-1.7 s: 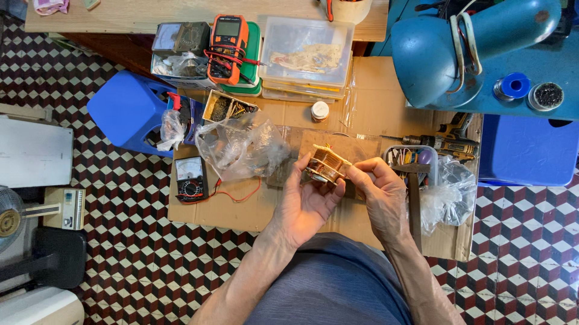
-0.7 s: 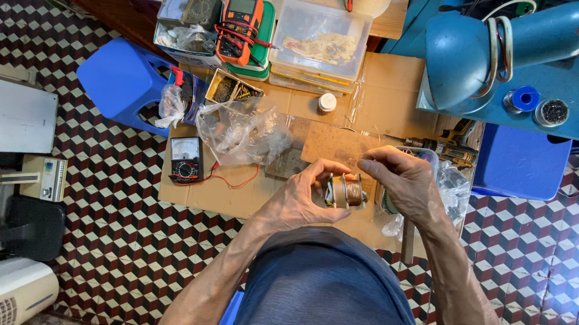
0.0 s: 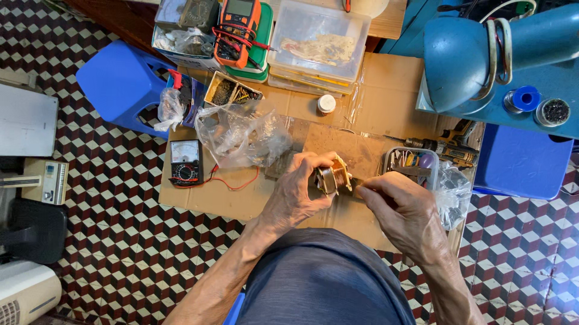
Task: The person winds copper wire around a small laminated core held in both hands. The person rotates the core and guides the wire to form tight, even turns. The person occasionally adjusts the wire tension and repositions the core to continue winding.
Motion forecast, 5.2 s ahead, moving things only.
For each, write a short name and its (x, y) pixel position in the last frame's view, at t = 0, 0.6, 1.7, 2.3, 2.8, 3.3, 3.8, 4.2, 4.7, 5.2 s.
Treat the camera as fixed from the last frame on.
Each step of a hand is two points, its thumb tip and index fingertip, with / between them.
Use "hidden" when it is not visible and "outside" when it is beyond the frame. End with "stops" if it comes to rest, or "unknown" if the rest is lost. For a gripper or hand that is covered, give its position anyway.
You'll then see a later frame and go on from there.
small cream bobbin core wound with copper wire: (333, 176) (331, 171) (333, 165) (333, 164) (332, 161) (329, 154) (323, 156) (326, 158) (334, 178) (338, 195)
left hand: (332, 196)/(329, 161) (338, 188)/(324, 154) (335, 167)/(323, 150) (332, 163)/(321, 154) (319, 152)/(329, 158) (308, 146)/(335, 158) (303, 146)/(332, 157) (304, 148)/(335, 164) (318, 164)/(335, 168) (337, 217)/(338, 178)
right hand: (362, 193)/(364, 189) (361, 200)/(363, 197) (352, 196)/(349, 193) (353, 192)/(352, 191) (350, 183)/(350, 182) (357, 171)/(350, 173) (361, 169)/(354, 168) (354, 165)/(345, 164) (357, 160)/(349, 161) (364, 159)/(362, 159)

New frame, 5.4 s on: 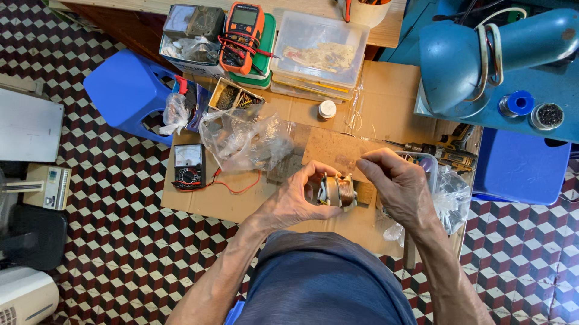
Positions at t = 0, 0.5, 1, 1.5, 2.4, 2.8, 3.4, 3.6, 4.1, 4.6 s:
small cream bobbin core wound with copper wire: (337, 191) (337, 181) (331, 170) (333, 167) (336, 168) (341, 169) (333, 167) (331, 167) (327, 165) (324, 167)
left hand: (337, 214)/(334, 178) (337, 199)/(337, 168) (331, 189)/(327, 158) (340, 183)/(323, 151) (344, 172)/(322, 152) (338, 165)/(331, 163) (317, 156)/(330, 162) (315, 155)/(328, 162) (306, 156)/(327, 165) (304, 158)/(336, 170)
right hand: (362, 165)/(360, 165) (368, 170)/(368, 173) (369, 186)/(368, 186) (363, 191)/(360, 191) (357, 188)/(355, 187) (356, 185)/(353, 185) (353, 180)/(349, 181) (352, 178)/(347, 178) (351, 177)/(347, 174) (348, 173)/(342, 172)

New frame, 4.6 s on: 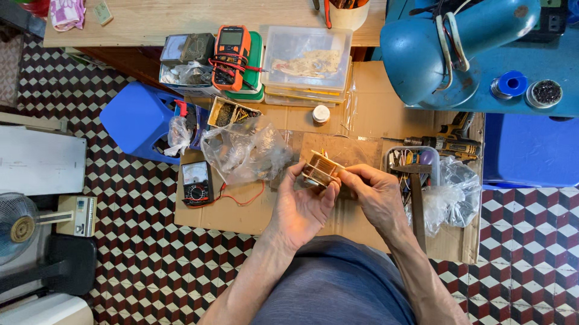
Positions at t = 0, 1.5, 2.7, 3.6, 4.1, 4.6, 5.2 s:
small cream bobbin core wound with copper wire: (320, 170) (333, 199) (335, 182) (333, 181) (330, 175) stops
left hand: (299, 163)/(331, 172) (329, 218)/(334, 184) (329, 204)/(336, 173) (336, 203)/(326, 171) (341, 192)/(317, 163) (338, 189)/(320, 168) (335, 178)/(318, 163)
right hand: (345, 174)/(340, 173) (357, 188)/(359, 190) (361, 188)/(364, 189) (357, 193)/(359, 195) (362, 192)/(362, 193) (359, 193)/(358, 194) (356, 197)/(357, 198)

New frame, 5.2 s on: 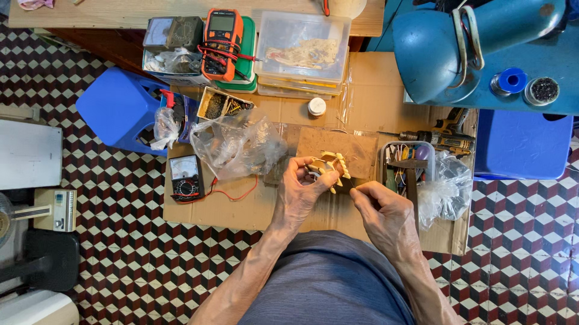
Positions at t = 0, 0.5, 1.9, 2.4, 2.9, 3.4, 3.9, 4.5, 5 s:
small cream bobbin core wound with copper wire: (330, 170) (332, 167) (325, 168) (327, 169) (320, 170) (323, 173) (336, 200) (336, 194) (333, 183)
left hand: (334, 175)/(315, 159) (322, 165)/(322, 165) (318, 167)/(323, 163) (315, 165)/(328, 165) (300, 159)/(326, 164) (303, 162)/(330, 167) (335, 215)/(343, 189) (341, 211)/(333, 176) (339, 200)/(323, 166)
right hand: (354, 194)/(355, 195) (355, 192)/(354, 193) (351, 184)/(350, 185) (350, 182)/(349, 184) (350, 181)/(344, 184) (348, 180)/(344, 182) (354, 179)/(351, 183) (359, 189)/(364, 190) (358, 193)/(361, 196)

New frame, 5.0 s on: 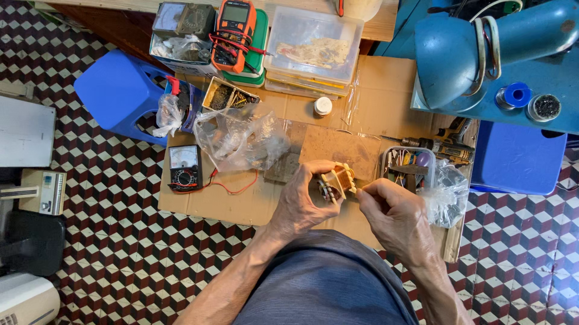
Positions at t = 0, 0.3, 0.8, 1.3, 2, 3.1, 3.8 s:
small cream bobbin core wound with copper wire: (337, 182) (333, 178) (337, 175) (339, 174) (338, 174) (342, 195) (342, 189)
left hand: (341, 200)/(329, 165) (339, 194)/(323, 161) (346, 192)/(327, 161) (348, 184)/(331, 160) (332, 171)/(338, 168) (335, 191)/(344, 190) (345, 202)/(333, 171)
right hand: (361, 194)/(363, 197) (362, 195)/(364, 199) (362, 195)/(364, 199) (360, 194)/(360, 197) (354, 192)/(351, 196) (356, 171)/(348, 175) (368, 188)/(368, 184)

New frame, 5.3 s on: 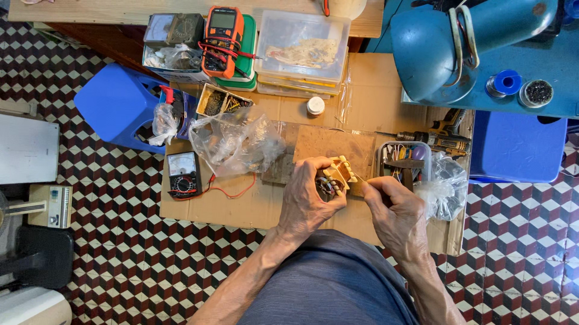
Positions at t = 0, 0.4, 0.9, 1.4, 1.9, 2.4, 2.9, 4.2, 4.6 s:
small cream bobbin core wound with copper wire: (335, 178) (335, 178) (337, 178) (334, 173) (332, 176) (332, 176) (334, 190) stops
left hand: (342, 192)/(328, 161) (347, 190)/(324, 162) (350, 190)/(325, 165) (328, 169)/(326, 159) (323, 165)/(330, 165) (318, 165)/(331, 164) (329, 181)/(341, 184) (314, 182)/(333, 175) (328, 186)/(341, 177)
right hand: (368, 186)/(365, 187) (362, 189)/(361, 190) (361, 188)/(358, 190) (355, 185)/(352, 186) (352, 178)/(351, 172) (350, 172)/(346, 166) (348, 183)/(342, 176) stops

